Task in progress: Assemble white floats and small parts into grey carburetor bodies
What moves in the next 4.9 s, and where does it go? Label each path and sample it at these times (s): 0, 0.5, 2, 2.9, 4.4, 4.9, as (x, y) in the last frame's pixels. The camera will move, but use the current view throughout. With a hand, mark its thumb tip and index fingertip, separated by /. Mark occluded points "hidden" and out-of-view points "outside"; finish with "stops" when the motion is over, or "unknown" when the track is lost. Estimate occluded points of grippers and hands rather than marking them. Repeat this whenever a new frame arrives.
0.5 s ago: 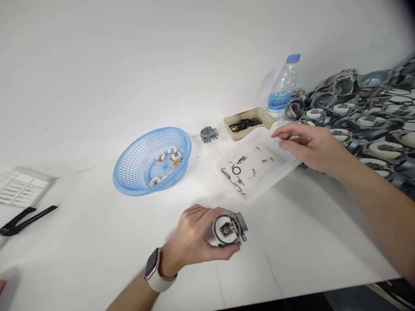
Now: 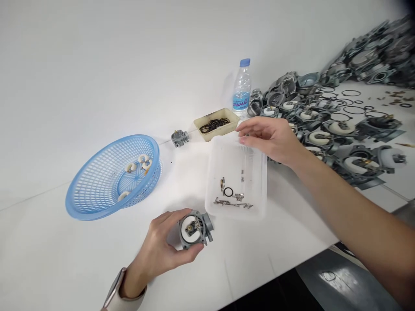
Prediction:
clear plastic parts tray: (237, 177) (241, 185) (242, 188) (242, 190) (240, 189) (213, 171)
right hand: (239, 140)/(235, 131) (238, 143)/(235, 135) (237, 148)/(230, 139) (236, 149)/(230, 141) (233, 152)/(229, 146) (234, 155)/(229, 145)

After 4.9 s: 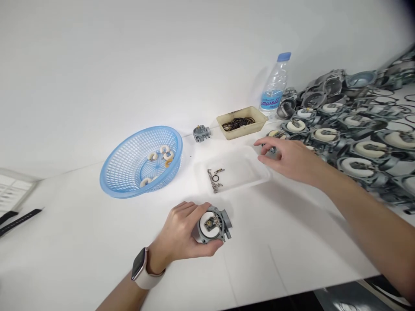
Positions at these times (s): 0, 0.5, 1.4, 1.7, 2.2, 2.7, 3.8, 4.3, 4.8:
left hand: (219, 239)/(214, 208) (219, 237)/(213, 214) (225, 241)/(216, 218) stops
right hand: (261, 156)/(255, 146) (229, 236)/(208, 223) (234, 231)/(207, 215) (233, 232)/(206, 217) (232, 229)/(206, 217) (233, 233)/(206, 217) (231, 229)/(207, 219) stops

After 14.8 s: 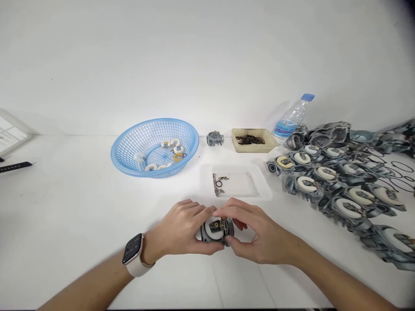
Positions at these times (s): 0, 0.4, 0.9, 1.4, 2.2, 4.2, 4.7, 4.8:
grey carburetor body: hidden hidden hidden (11, 190) (11, 190) (11, 190) (18, 191) (20, 192)
left hand: (221, 246)/(215, 220) (223, 245)/(216, 218) (222, 245)/(216, 218) (222, 246)/(216, 218) (197, 207)/(201, 197) (20, 168)/outside unknown
right hand: (232, 236)/(213, 218) (232, 233)/(213, 216) (233, 235)/(215, 219) (233, 235)/(215, 219) (216, 253)/(208, 210) unknown

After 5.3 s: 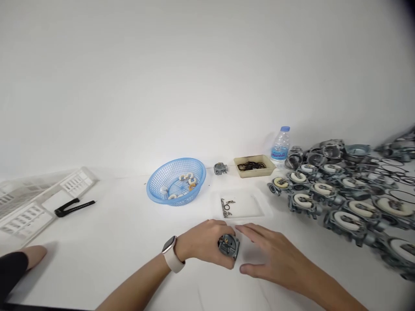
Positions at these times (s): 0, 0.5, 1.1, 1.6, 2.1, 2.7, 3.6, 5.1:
grey carburetor body: (228, 246) (237, 247) (236, 245) (237, 246) (236, 247) (233, 248) (229, 245) (230, 244)
white plastic float: (193, 180) (193, 180) (193, 180) (189, 180) (189, 176) (233, 237) (227, 235) (227, 243)
left hand: (233, 270)/(237, 243) (239, 265)/(233, 230) (240, 269)/(230, 230) (241, 277)/(232, 232) (241, 281)/(225, 237) (238, 269)/(231, 234) (236, 260)/(226, 233) (230, 248)/(230, 232)
right hand: (251, 267)/(238, 230) (247, 258)/(235, 231) (190, 184)/(190, 177) (188, 185)/(188, 181) (186, 178)/(184, 177) (233, 237)/(228, 235) (237, 245)/(222, 229) (242, 214)/(237, 212)

